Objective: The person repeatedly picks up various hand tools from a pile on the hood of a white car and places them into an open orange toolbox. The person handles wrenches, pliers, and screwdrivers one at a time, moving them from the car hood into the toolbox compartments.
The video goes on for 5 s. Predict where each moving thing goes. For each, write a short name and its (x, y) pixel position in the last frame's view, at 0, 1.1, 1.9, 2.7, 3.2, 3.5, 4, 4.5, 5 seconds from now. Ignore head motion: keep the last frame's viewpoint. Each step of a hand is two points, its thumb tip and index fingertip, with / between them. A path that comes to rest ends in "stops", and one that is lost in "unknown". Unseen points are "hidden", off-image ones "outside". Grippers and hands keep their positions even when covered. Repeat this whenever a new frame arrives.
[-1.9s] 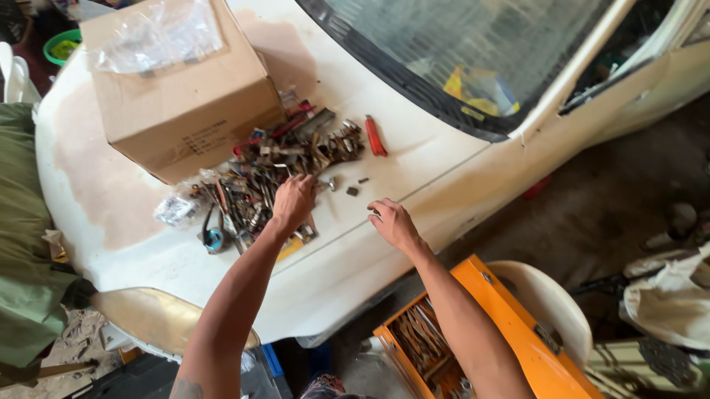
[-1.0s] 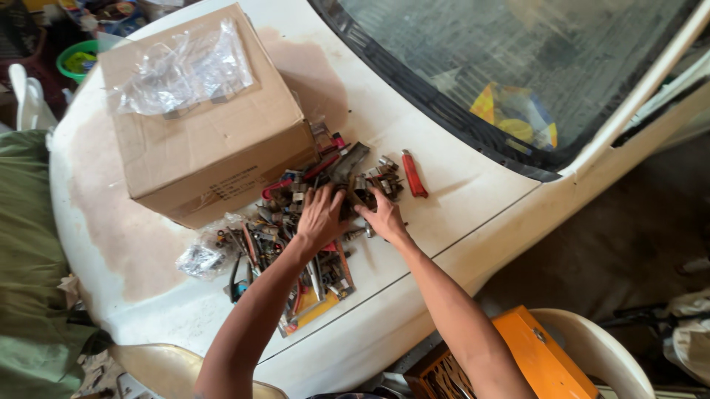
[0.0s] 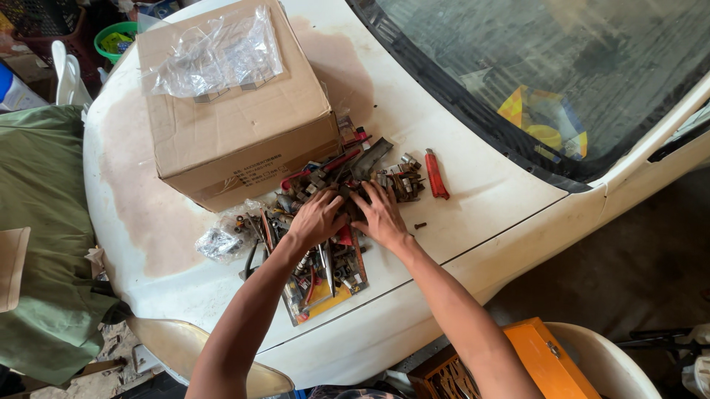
left hand: (345, 216)/(340, 199) (324, 199)/(324, 189) (381, 214)/(385, 174) (388, 198)/(393, 174) (384, 187)/(388, 170) (383, 188)/(389, 171) (385, 199)/(386, 173) (380, 199)/(399, 177) (382, 197)/(393, 184)
right hand: (354, 224)/(352, 192) (379, 197)/(352, 188) (411, 201)/(431, 182) (401, 199)/(421, 192) (407, 192)/(423, 184) (405, 188)/(417, 182) (429, 189)/(434, 179) (424, 195)/(440, 180) (396, 202)/(395, 201)

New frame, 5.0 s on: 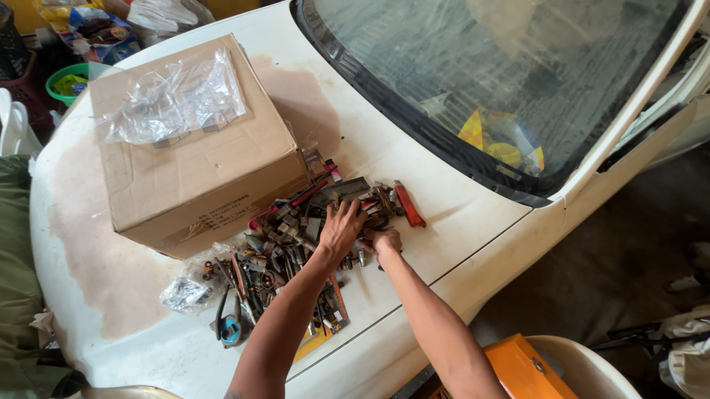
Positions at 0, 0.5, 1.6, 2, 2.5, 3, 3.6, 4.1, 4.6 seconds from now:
dark L-shaped hex key: hidden (376, 240) (420, 272) (467, 308) (533, 366) outside outside outside outside
left hand: (352, 226)/(361, 212) (346, 220)/(355, 205) (397, 265)/(397, 257) (428, 312)/(433, 303) (504, 365)/(503, 357) (545, 380)/(535, 391) (491, 377)/(489, 375) (474, 371)/(471, 369) (471, 375)/(468, 370)
right hand: (367, 229)/(366, 228) (379, 234)/(378, 235) (425, 268)/(425, 267) (476, 306)/(482, 305) (546, 366)/(552, 364) outside outside outside outside

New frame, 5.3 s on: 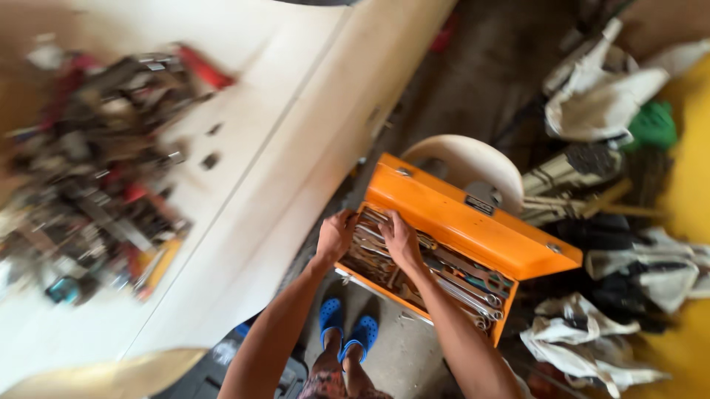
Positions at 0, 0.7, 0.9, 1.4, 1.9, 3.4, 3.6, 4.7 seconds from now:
left hand: (355, 217)/(355, 213) (149, 238)/(151, 232) (113, 231)/(117, 228) (42, 186)/(50, 190) (29, 160)/(31, 150) (82, 156)/(77, 141) (112, 159)/(112, 145) (200, 147)/(185, 127)
right hand: (381, 226)/(387, 214) (209, 219)/(204, 207) (177, 216)/(174, 204) (148, 175)/(146, 165) (117, 147)/(82, 118) (156, 144)/(117, 113) (174, 145)/(139, 109) (219, 150)/(205, 111)

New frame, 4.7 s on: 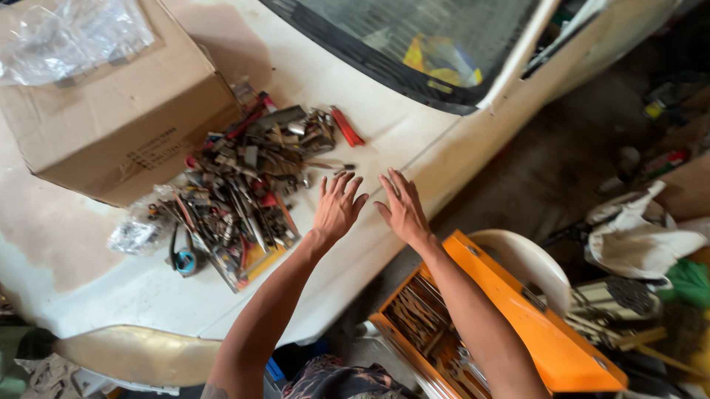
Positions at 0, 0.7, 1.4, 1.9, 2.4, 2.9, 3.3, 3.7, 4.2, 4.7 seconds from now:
long silver socket wrench handle: (253, 223) (253, 223) (253, 223) (253, 223) (246, 221) (266, 212) (268, 217) (272, 216) (263, 221) (253, 230)
left hand: (366, 197)/(359, 179) (420, 293)/(412, 273) (269, 250)/(264, 248) (278, 241)/(268, 243) (282, 233)/(275, 241) (247, 234)/(248, 231) (244, 234)/(233, 227) (238, 231)/(233, 227) (242, 231)/(231, 222) (226, 227)/(232, 223)
right hand: (376, 203)/(382, 174) (445, 313)/(454, 284) (320, 271)/(318, 261) (276, 230)/(275, 227) (265, 219)/(266, 213) (276, 214)/(281, 208) (279, 217)/(285, 216) (298, 217)/(299, 213) (297, 227)/(305, 224) (293, 240)/(300, 239)

